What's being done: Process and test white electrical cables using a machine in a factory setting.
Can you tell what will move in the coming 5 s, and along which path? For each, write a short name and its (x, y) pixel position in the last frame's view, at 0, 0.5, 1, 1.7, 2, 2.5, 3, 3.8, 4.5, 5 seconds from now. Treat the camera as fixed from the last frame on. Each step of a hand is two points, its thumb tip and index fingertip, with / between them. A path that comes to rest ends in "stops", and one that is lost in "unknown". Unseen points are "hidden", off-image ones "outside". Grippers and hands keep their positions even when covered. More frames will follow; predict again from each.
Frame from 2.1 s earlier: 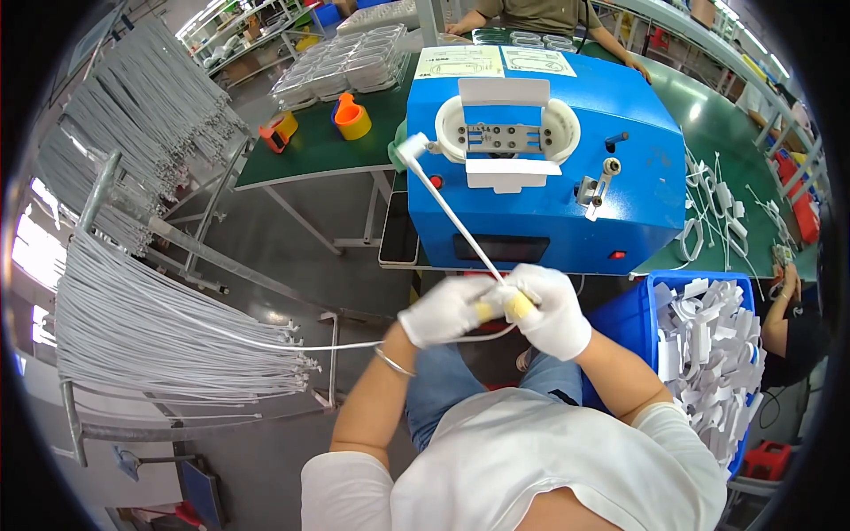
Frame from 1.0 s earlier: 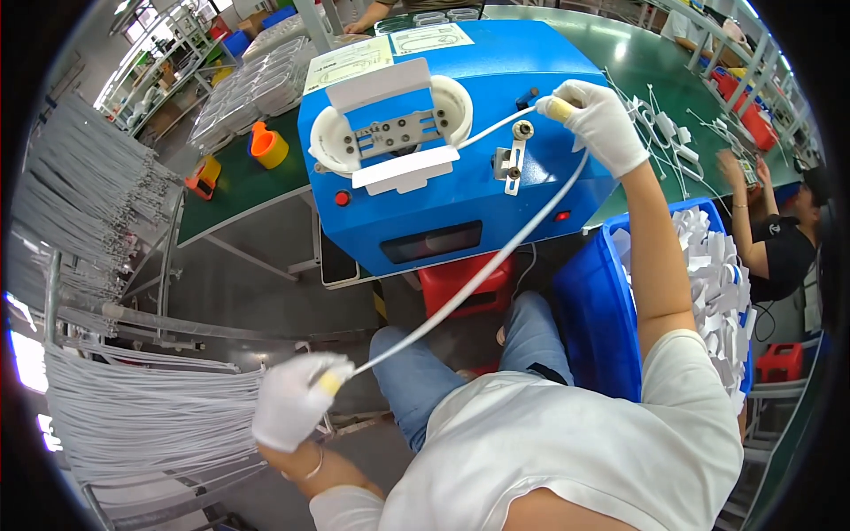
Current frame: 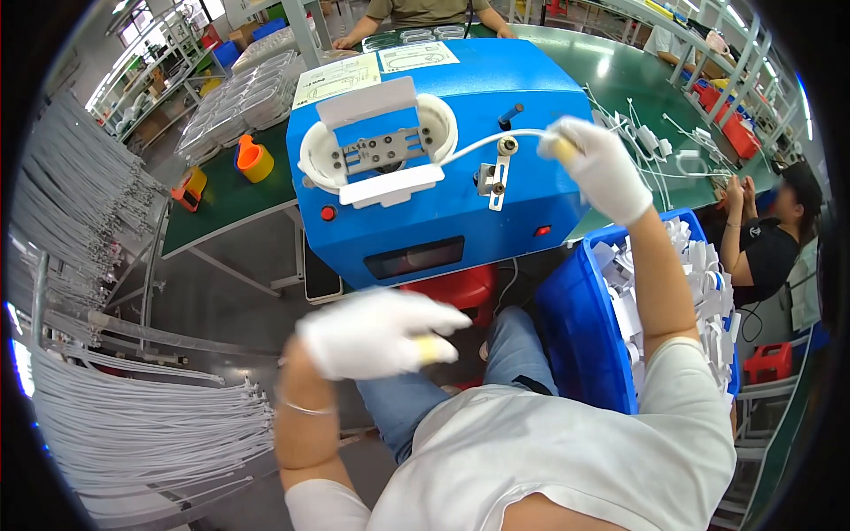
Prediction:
white cable: (511, 133) (419, 38) (377, 105) (365, 108) (359, 109) (560, 75) (640, 147) (640, 147) (640, 147) hidden
white cardboard cable holder: (390, 185) (390, 185) (392, 181) (404, 181) (398, 176) (521, 86) (637, 140) (637, 140) (637, 140) hidden
white cardboard cable holder: hidden hidden hidden hidden hidden hidden hidden hidden (670, 247) (615, 190)
left hand: (447, 349)/(458, 316) (358, 80)/(379, 73) (332, 114)/(326, 94) (339, 119)/(332, 108) (340, 119)/(332, 110) unknown
right hand: (550, 138)/(547, 146) (411, 42)/(398, 30) (411, 106)/(401, 97) (387, 105)/(370, 97) (366, 103)/(380, 96) (588, 25)/(578, 22) (596, 237)/(590, 233) (548, 277)/(540, 274) (660, 253)/(659, 245) (650, 213)/(632, 201)

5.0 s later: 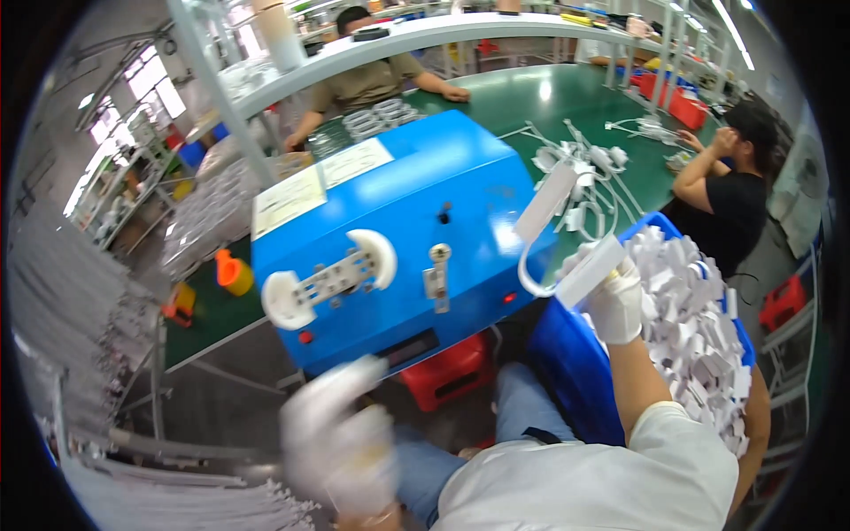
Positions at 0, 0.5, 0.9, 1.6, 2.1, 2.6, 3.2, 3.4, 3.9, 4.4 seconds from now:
white cardboard cable holder: (568, 246) (353, 266) (344, 271) stops
white cable: hidden hidden hidden (241, 469) (426, 438) (471, 419) (554, 224) (547, 227) (452, 229) (395, 177)
left hand: (439, 374)/(398, 334) (300, 272)/(296, 251) (312, 292)/(288, 271) (240, 464)/(238, 465) (442, 421)/(448, 407) (269, 293)/(263, 278) (273, 337)/(276, 324) (269, 357)/(270, 344) (276, 343)/(278, 330) (340, 192)/(358, 185)
right hand: (607, 256)/(589, 248) (433, 220)/(425, 194) (398, 229)/(393, 216) (464, 397)/(455, 391) (423, 416)/(412, 411) (395, 371)/(394, 381) (506, 209)/(513, 218) (480, 202)/(489, 210) (511, 238)/(514, 255) (392, 153)/(394, 139)

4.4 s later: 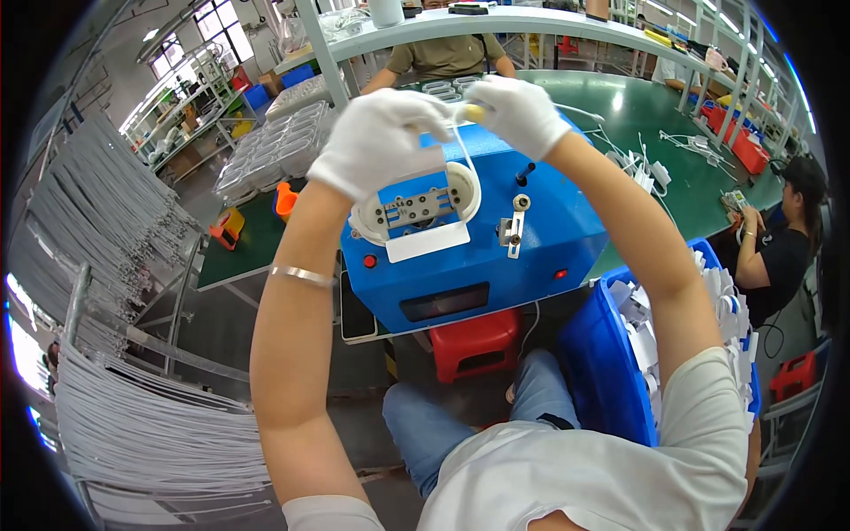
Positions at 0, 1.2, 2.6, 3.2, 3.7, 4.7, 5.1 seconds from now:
white cardboard cable holder: (420, 207) (415, 219) (654, 173) (654, 173) (654, 173) hidden hidden
white cable: (461, 143) (404, 176) (627, 188) (627, 188) (627, 188) hidden hidden
white cardboard cable holder: hidden hidden hidden (693, 268) (678, 258) (420, 197) (408, 207)
left hand: (423, 135)/(440, 133) (378, 178)/(367, 161) (237, 263)/(238, 245) (352, 250)/(352, 232) (405, 279)/(406, 265) (363, 175)/(352, 164) (359, 213)/(356, 200)
right hand: (469, 114)/(473, 103) (410, 168)/(409, 162) (670, 259)/(672, 253) (698, 258)/(699, 263) (690, 247)/(687, 253) (488, 179)/(485, 167) (468, 173)/(463, 166)

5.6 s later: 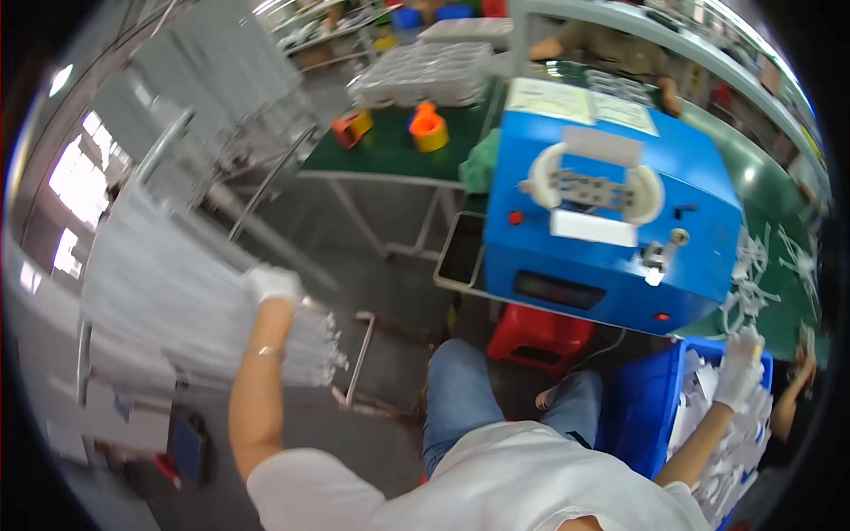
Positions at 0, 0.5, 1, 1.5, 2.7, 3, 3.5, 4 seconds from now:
white cable: (292, 297) (334, 310) (507, 394) (517, 378) (669, 354) (707, 267) (663, 190) (563, 124)
left hand: (291, 291)/(287, 290) (341, 313)/(338, 312) (533, 403)/(546, 399) (479, 200)/(486, 195) (483, 386)/(485, 383) (565, 436)/(569, 431) (559, 239)/(574, 217) (544, 127)/(561, 123)
right hand: (754, 337)/(748, 322) (765, 372)/(754, 363) (539, 383)/(533, 369) (546, 325)/(545, 335) (705, 224)/(702, 236) (719, 264)/(710, 276) (709, 195)/(709, 191) (626, 129)/(621, 122)

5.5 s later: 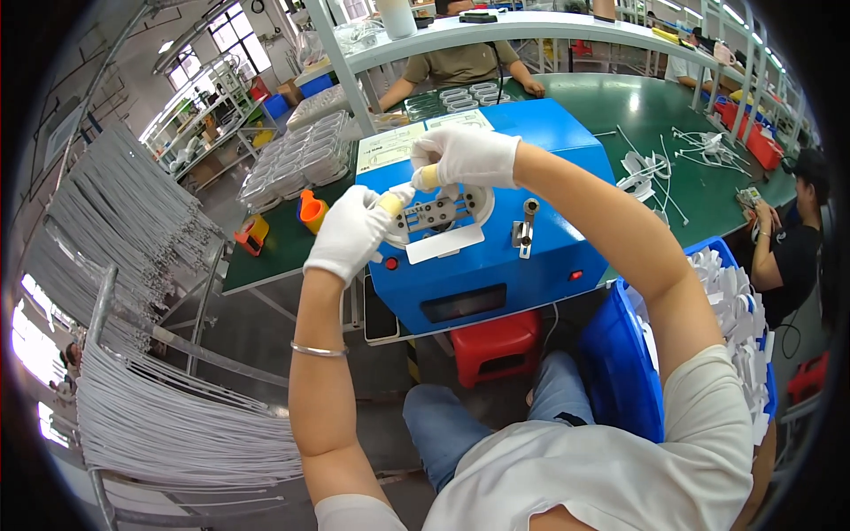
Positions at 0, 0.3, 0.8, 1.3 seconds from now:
white cardboard cable holder: (438, 212) (425, 219) (614, 167) hidden
white cable: (412, 190) (427, 206) (601, 172) hidden
left hand: (411, 191)/(385, 214) (343, 182)/(359, 177) (289, 299)/(291, 282) (424, 287)/(427, 278)
right hand: (420, 185)/(428, 181) (431, 156)/(437, 156) (679, 222)/(693, 217) (692, 217)/(694, 205)

